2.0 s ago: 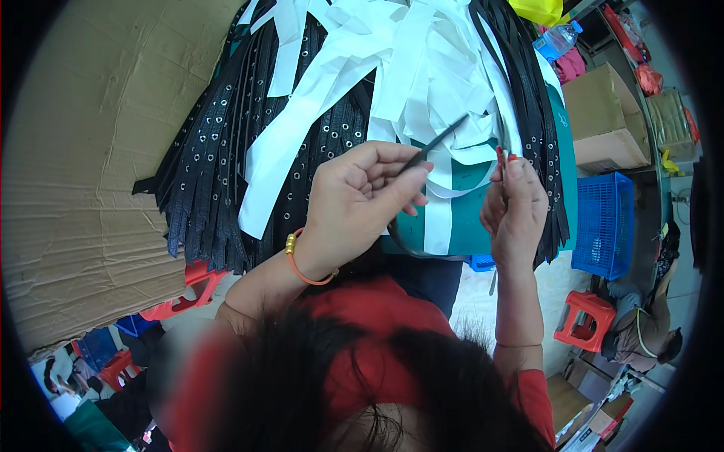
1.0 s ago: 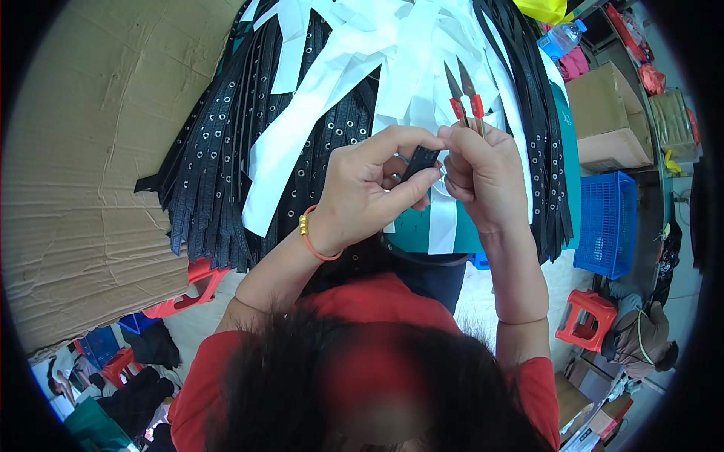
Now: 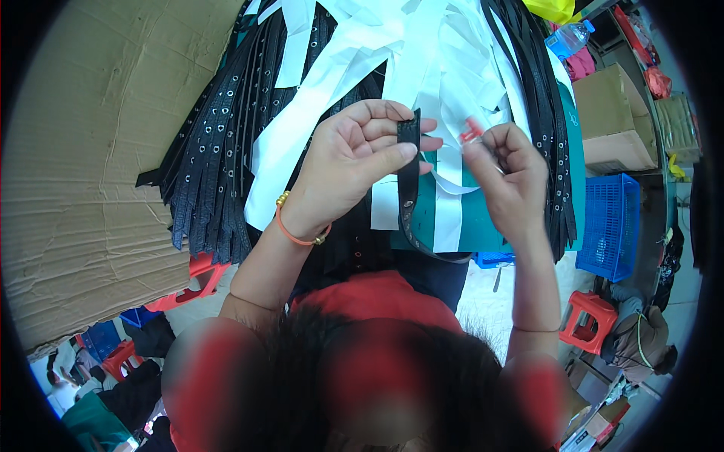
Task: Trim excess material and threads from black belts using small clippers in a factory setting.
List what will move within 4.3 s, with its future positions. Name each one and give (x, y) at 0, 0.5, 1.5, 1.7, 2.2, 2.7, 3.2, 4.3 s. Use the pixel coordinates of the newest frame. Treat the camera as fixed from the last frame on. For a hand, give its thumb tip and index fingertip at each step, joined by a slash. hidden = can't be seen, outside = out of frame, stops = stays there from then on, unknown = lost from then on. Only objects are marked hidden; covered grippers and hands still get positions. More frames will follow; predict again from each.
red-handled thread clippers: (472, 134) (499, 159) (533, 176) (530, 164) (505, 88) (538, 131) hidden (633, 233)
black belt with metal eyelets: (407, 192) (432, 183) (440, 183) (448, 182) (438, 160) (443, 148) (422, 196) (595, 24)
left hand: (408, 136)/(410, 115) (291, 51)/(308, 43) (312, 31)/(321, 37) (338, 60)/(355, 63) (414, 116)/(422, 117) (316, 12)/(370, 40) (414, 177)/(420, 171) unknown
right hand: (467, 152)/(476, 160) (431, 190)/(470, 194) (470, 227)/(510, 219) (466, 208)/(509, 203) (472, 113)/(446, 122) (465, 176)/(509, 179) (388, 70)/(395, 81) (610, 232)/(621, 242)

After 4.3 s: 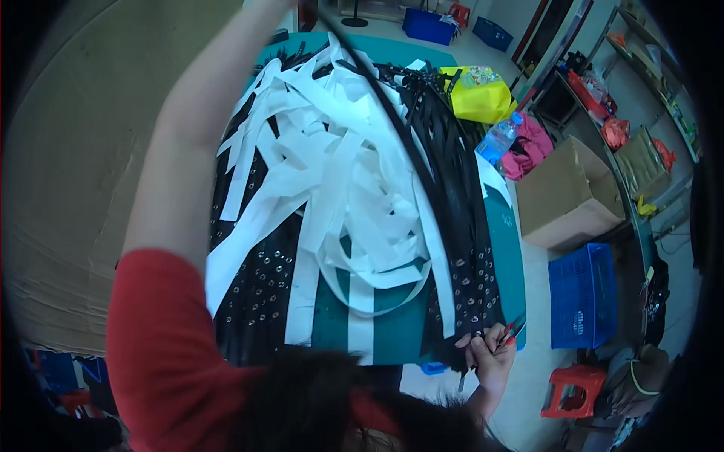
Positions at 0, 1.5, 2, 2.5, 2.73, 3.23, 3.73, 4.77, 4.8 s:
red-handled thread clippers: (508, 336) (229, 339) (188, 298) (211, 307) (215, 301) (266, 358) (382, 406) (281, 367) (281, 368)
black belt with metal eyelets: hidden hidden (163, 275) (180, 280) (186, 276) (198, 276) (239, 262) (210, 284) (209, 284)
left hand: outside (145, 258)/(139, 256) (156, 267)/(166, 265) (172, 274)/(181, 265) (182, 280)/(188, 269) (184, 262)/(195, 253) (173, 238)/(184, 232) (165, 267)/(176, 247) (165, 267)/(176, 248)
right hand: (475, 341)/(490, 348) (215, 332)/(226, 345) (177, 305)/(176, 308) (204, 324)/(195, 310) (198, 314)/(197, 310) (249, 366)/(246, 366) (372, 420)/(368, 422) (261, 364)/(261, 366) (262, 366)/(261, 368)

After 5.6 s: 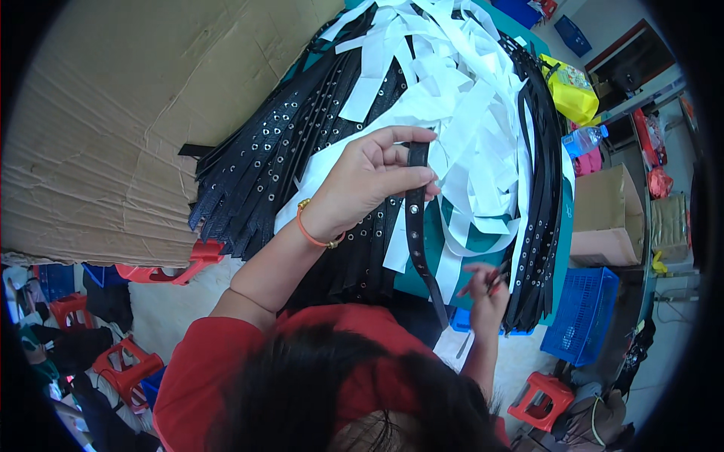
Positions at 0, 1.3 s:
red-handled thread clippers: (496, 282) (520, 207)
black belt with metal eyelets: (415, 232) (420, 249)
left hand: (429, 175)/(431, 136) (450, 229)/(453, 224)
right hand: (476, 270)/(468, 266) (495, 212)/(496, 208)

